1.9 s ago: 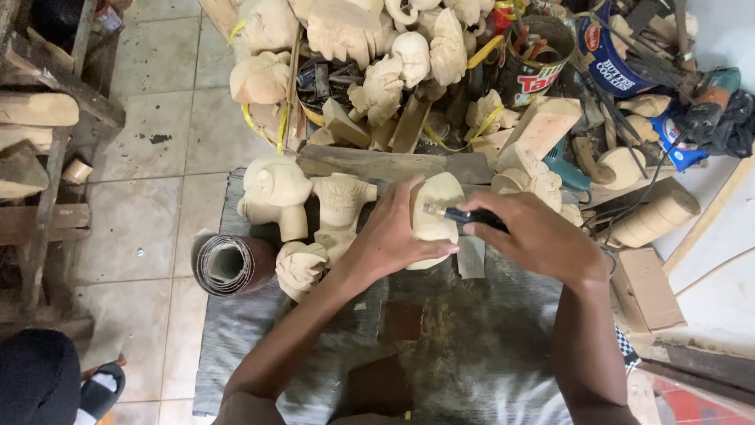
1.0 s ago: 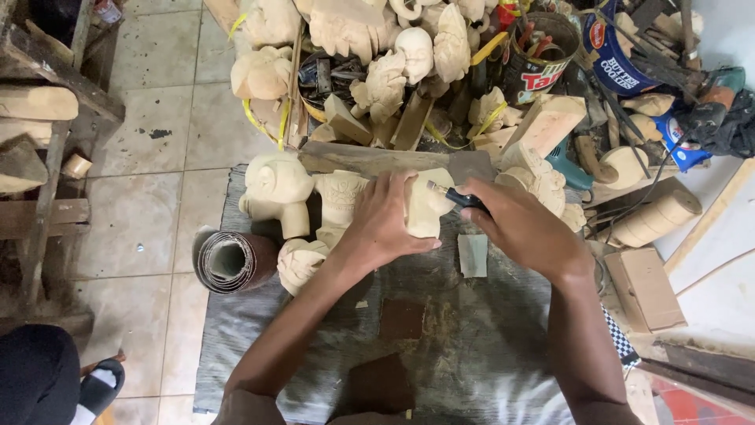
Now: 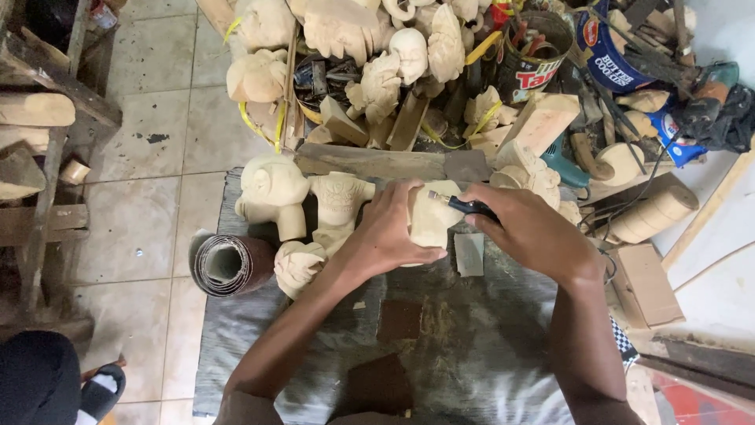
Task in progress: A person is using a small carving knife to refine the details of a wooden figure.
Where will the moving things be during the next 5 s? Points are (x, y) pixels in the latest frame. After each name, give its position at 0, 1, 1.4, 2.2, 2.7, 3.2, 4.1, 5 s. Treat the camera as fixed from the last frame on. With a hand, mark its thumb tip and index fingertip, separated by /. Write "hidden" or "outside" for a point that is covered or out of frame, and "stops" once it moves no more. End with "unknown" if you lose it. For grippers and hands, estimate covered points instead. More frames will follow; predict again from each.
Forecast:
black handheld rotary carving tool: (475, 209) (468, 219) (471, 218) (470, 214) (467, 221) (468, 222) (467, 230) (470, 224)
left hand: (441, 255)/(419, 184) (439, 254)/(418, 184) (439, 255)/(415, 183) (438, 264)/(422, 188) (436, 266)/(425, 189) (434, 271)/(429, 194) (434, 275)/(420, 195) (443, 259)/(420, 188)
right hand: (475, 219)/(454, 203) (467, 233)/(445, 216) (469, 230)/(445, 213) (466, 224)/(442, 211) (464, 235)/(438, 214) (467, 236)/(439, 211) (467, 240)/(437, 215) (473, 236)/(442, 214)

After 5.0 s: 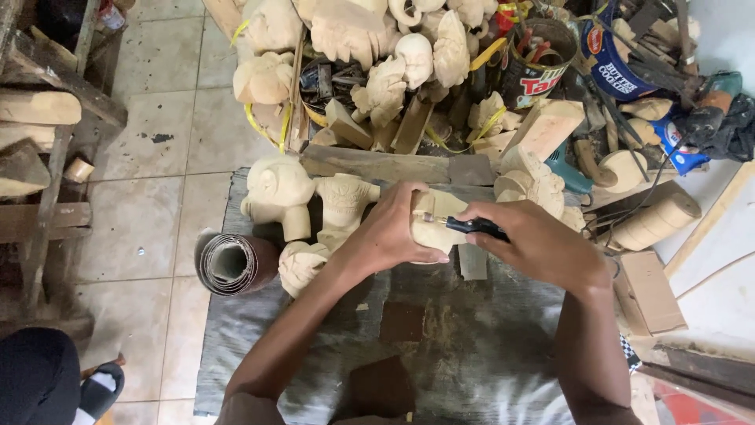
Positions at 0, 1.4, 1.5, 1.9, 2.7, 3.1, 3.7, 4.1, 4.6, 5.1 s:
pale carved wooden puppet head: (436, 222) (435, 223) (435, 222) (435, 223) (433, 224) (433, 221) (432, 207) (431, 212) stops
black handheld rotary carving tool: (475, 227) (476, 228) (471, 228) (466, 227) (465, 227) (468, 225) (478, 212) (472, 211) (468, 212) (472, 221)
left hand: (448, 262)/(426, 191) (445, 265)/(422, 196) (445, 263)/(423, 195) (446, 264)/(423, 195) (445, 262)/(424, 195) (445, 261)/(422, 192) (436, 250)/(418, 170) (436, 253)/(422, 174) stops
right hand: (479, 238)/(448, 216) (479, 238)/(451, 209) (470, 239)/(442, 211) (465, 239)/(432, 205) (466, 239)/(431, 207) (472, 239)/(436, 204) (484, 223)/(467, 209) (469, 218)/(452, 197) (465, 226)/(458, 226) (471, 223)/(455, 213)

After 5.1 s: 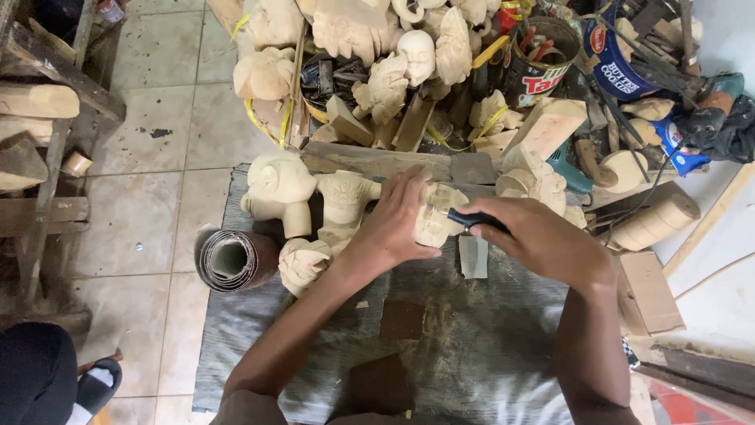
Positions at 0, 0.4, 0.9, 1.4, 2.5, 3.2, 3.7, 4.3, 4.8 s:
black handheld rotary carving tool: (475, 220) (478, 217) (484, 224) (489, 213) (479, 213) (483, 215) (484, 215) (483, 223) (477, 207)
left hand: (441, 256)/(431, 172) (442, 257)/(431, 173) (424, 263)/(429, 183) (442, 252)/(426, 169) (448, 244)/(417, 171) stops
right hand: (475, 221)/(458, 212) (474, 224)/(463, 220) (481, 230)/(463, 226) (489, 222)/(473, 201) (485, 218)/(474, 223) (486, 222)/(470, 219) (485, 231)/(471, 210) (488, 228)/(476, 224) (479, 219)/(466, 212)

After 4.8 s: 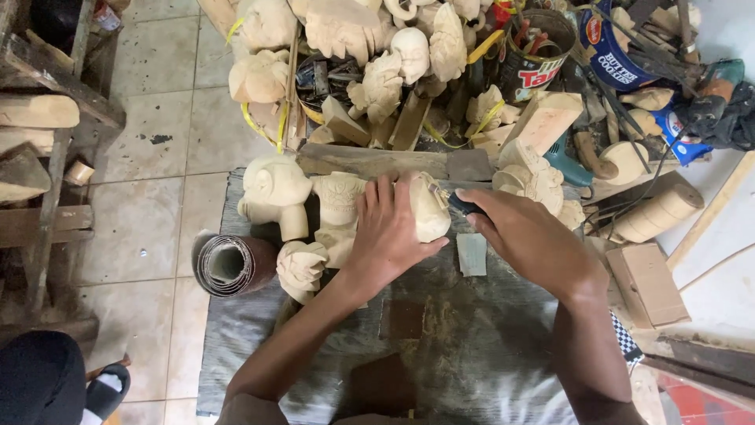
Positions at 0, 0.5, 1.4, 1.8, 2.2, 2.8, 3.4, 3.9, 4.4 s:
right hand: (471, 218)/(458, 212) (476, 224)/(474, 229) (473, 215)/(463, 221) (473, 218)/(465, 223) (474, 214)/(467, 220) (474, 219)/(460, 218) (478, 215)/(460, 210) (480, 211)/(471, 215) (472, 214)/(462, 212)

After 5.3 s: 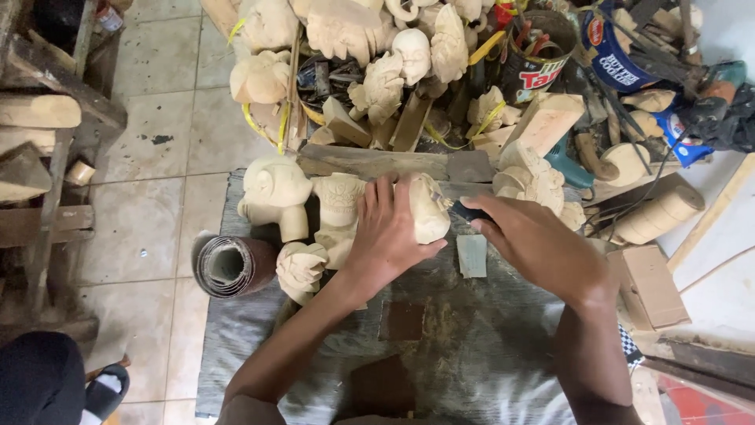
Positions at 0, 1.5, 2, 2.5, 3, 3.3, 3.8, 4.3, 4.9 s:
right hand: (474, 219)/(466, 220) (476, 226)/(471, 232) (477, 228)/(472, 237) (477, 227)/(470, 229) (480, 226)/(471, 232) (475, 225)/(462, 220) (480, 226)/(466, 226) (480, 225)/(468, 232) (475, 228)/(463, 222)

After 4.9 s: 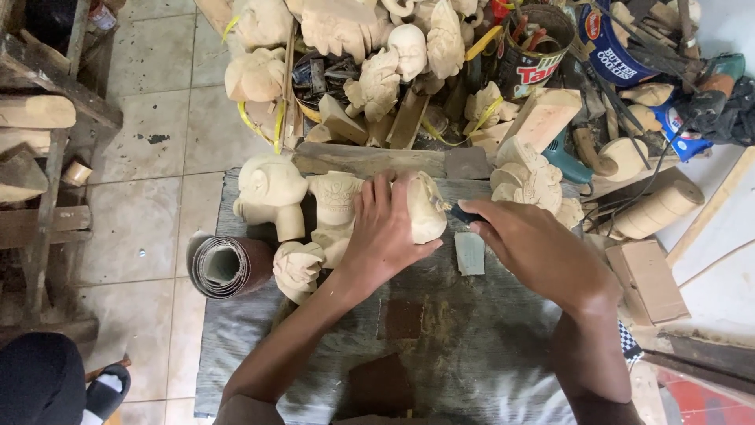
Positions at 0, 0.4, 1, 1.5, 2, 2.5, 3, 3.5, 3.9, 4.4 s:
black handheld rotary carving tool: (468, 215) (465, 212) (471, 219) (474, 220) (467, 212) (472, 217) (479, 212) (450, 205) stops
right hand: (471, 227)/(460, 220) (467, 227)/(455, 215) (474, 225)/(459, 215) (476, 227)/(464, 226) (470, 223)/(457, 218) (473, 222)/(463, 224) (484, 228)/(469, 207) (444, 213)/(432, 212) (452, 209)/(437, 219) (454, 215)/(444, 211)

